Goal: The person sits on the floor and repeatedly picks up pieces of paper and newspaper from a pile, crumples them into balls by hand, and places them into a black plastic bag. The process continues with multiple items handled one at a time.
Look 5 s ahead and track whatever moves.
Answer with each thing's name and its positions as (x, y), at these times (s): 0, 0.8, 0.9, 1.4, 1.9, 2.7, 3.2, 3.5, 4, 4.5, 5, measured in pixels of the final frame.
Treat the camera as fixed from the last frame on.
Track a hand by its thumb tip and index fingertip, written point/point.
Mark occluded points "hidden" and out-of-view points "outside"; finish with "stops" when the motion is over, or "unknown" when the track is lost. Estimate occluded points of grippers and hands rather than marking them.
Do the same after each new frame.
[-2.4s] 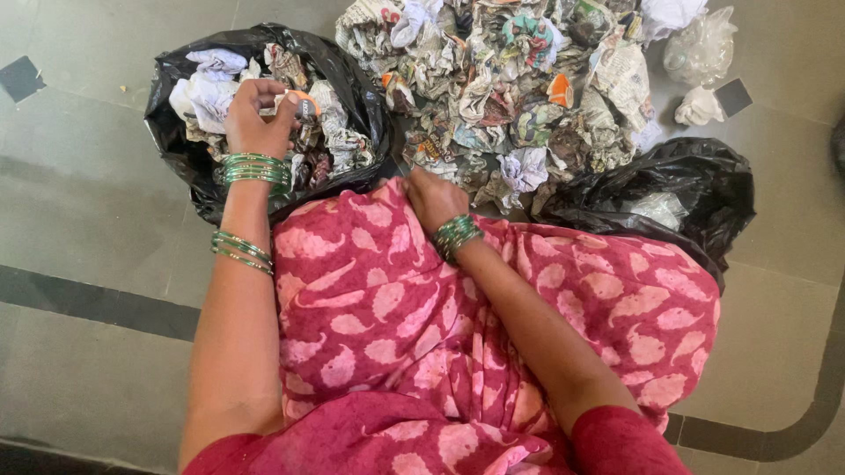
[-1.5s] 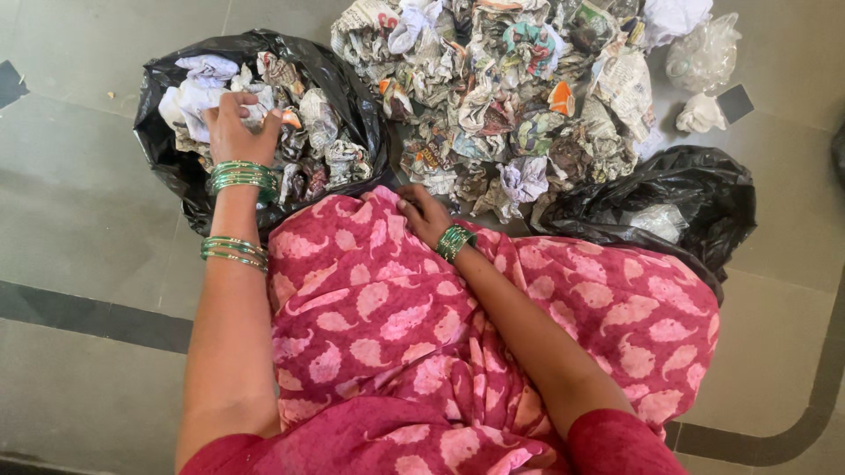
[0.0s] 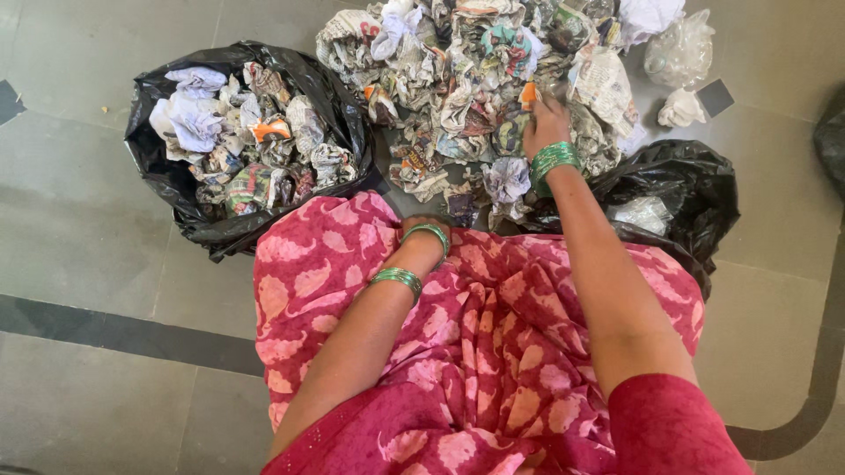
crushed orange and white paper cup: (529, 95) (471, 167) (473, 166) (480, 171) (464, 169) (482, 170) (473, 170) (471, 176) (478, 167) (476, 166) (473, 174)
left hand: (440, 243)/(439, 235) (469, 167)/(470, 156) (472, 168)/(472, 155) (474, 158)/(483, 151) (464, 173)/(455, 154) (479, 173)/(471, 161) (466, 163)/(453, 158) (464, 158)/(456, 158) (486, 176)/(468, 167) (470, 163)/(471, 152) (463, 173)/(476, 156)
right hand: (533, 124)/(532, 105) (474, 181)/(485, 169) (484, 178)/(495, 166) (494, 170)/(485, 176) (477, 178)/(481, 171) (502, 164)/(499, 160) (468, 184)/(473, 152) (464, 193)/(469, 159) (483, 181)/(484, 174) (486, 170)/(487, 154) (477, 178)/(484, 162)

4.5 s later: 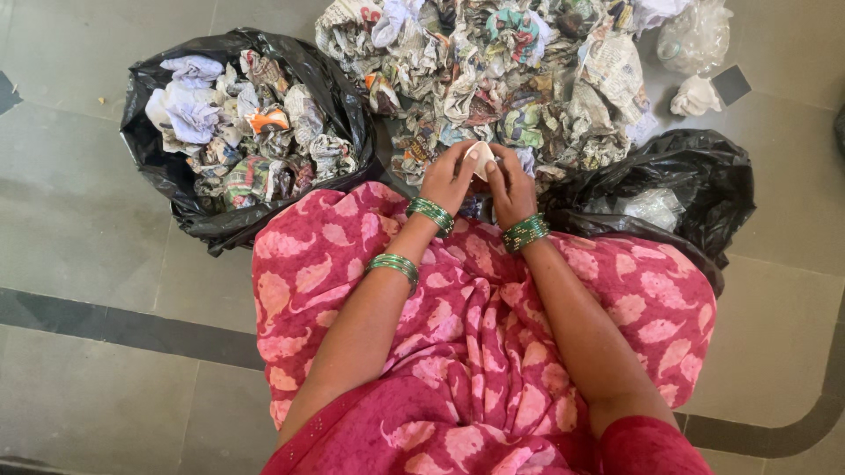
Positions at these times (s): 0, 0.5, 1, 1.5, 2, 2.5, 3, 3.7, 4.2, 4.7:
left hand: (473, 155)/(474, 143) (465, 165)/(479, 147) (479, 163)/(462, 145) (480, 159)/(470, 153) (480, 166)/(469, 148) (478, 168)/(476, 157) (481, 160)/(475, 161) (481, 153)/(475, 161) (478, 154)/(476, 156) (481, 155)/(475, 152)
right hand: (490, 163)/(490, 145) (481, 171)/(487, 154) (476, 176)/(473, 157) (482, 169)/(481, 156) (475, 177)/(488, 149) (483, 171)/(479, 167) (487, 167)/(492, 181) (491, 169)/(478, 172) (486, 169)/(484, 181) (495, 165)/(485, 180)

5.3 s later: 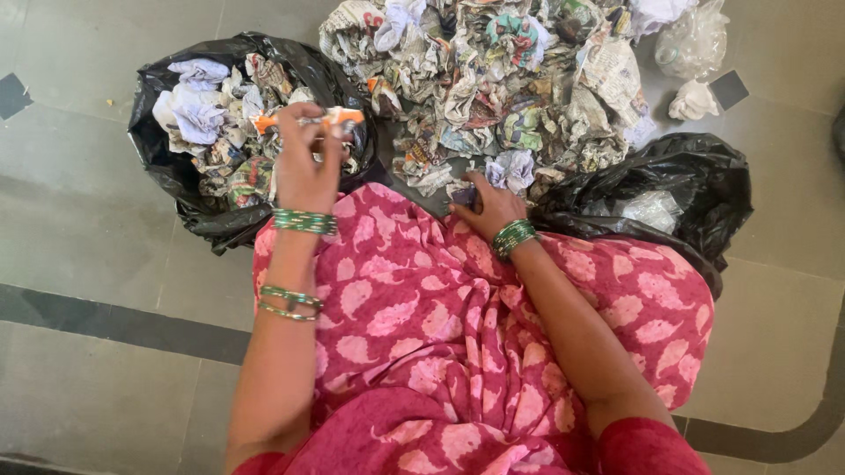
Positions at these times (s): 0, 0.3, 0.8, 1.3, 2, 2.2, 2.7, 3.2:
crushed orange and white paper cup: (341, 117) (251, 142) (252, 157) (252, 146) stops
dark blue newspaper scrap: (463, 197) (460, 199) (459, 194) (483, 172) (485, 171) (484, 168) (481, 167) (473, 162)
left hand: (333, 127)/(316, 112) (244, 148)/(226, 141) (249, 161)/(236, 155) (434, 165)/(424, 138) (477, 178)/(470, 162) (472, 172)/(465, 167) (478, 177)/(469, 169) (454, 166)/(450, 160)
right hand: (452, 210)/(468, 179) (449, 216)/(464, 179) (464, 199)/(465, 186) (497, 167)/(487, 155) (486, 177)/(493, 169) (487, 176)/(494, 171) (490, 183)/(485, 158) (495, 178)/(486, 168)

